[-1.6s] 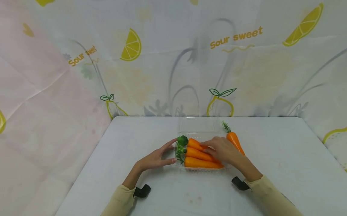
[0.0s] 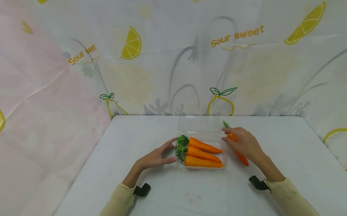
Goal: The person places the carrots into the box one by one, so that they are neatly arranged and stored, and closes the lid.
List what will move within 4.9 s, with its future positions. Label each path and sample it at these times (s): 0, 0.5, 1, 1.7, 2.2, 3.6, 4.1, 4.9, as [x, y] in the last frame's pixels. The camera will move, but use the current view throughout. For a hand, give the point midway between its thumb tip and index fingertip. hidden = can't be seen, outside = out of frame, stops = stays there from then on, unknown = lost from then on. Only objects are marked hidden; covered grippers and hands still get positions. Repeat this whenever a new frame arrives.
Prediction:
right hand: [221, 136] [226, 136] [228, 139] [230, 142] [232, 142] [232, 142] [234, 141] [234, 136]

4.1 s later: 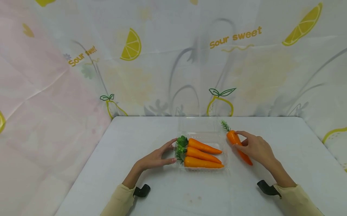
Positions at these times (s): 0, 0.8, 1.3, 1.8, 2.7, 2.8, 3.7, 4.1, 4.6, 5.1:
orange carrot with feathery green sprig: [238, 145] [239, 142] [234, 140] [225, 140] [209, 144] [208, 145] [202, 153] [202, 154] [202, 156] [203, 157]
right hand: [233, 141] [233, 137] [229, 134] [220, 134] [203, 141] [201, 143] [197, 152] [198, 155] [200, 156] [210, 138]

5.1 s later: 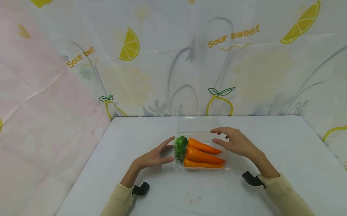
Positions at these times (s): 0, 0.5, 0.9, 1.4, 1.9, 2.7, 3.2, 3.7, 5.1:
left hand: [171, 148] [167, 129] [171, 122] [175, 124] [174, 121] [171, 130] [170, 138] [169, 142] [172, 163]
right hand: [209, 138] [215, 123] [216, 120] [216, 124] [218, 121] [223, 132] [224, 141] [224, 146] [224, 157]

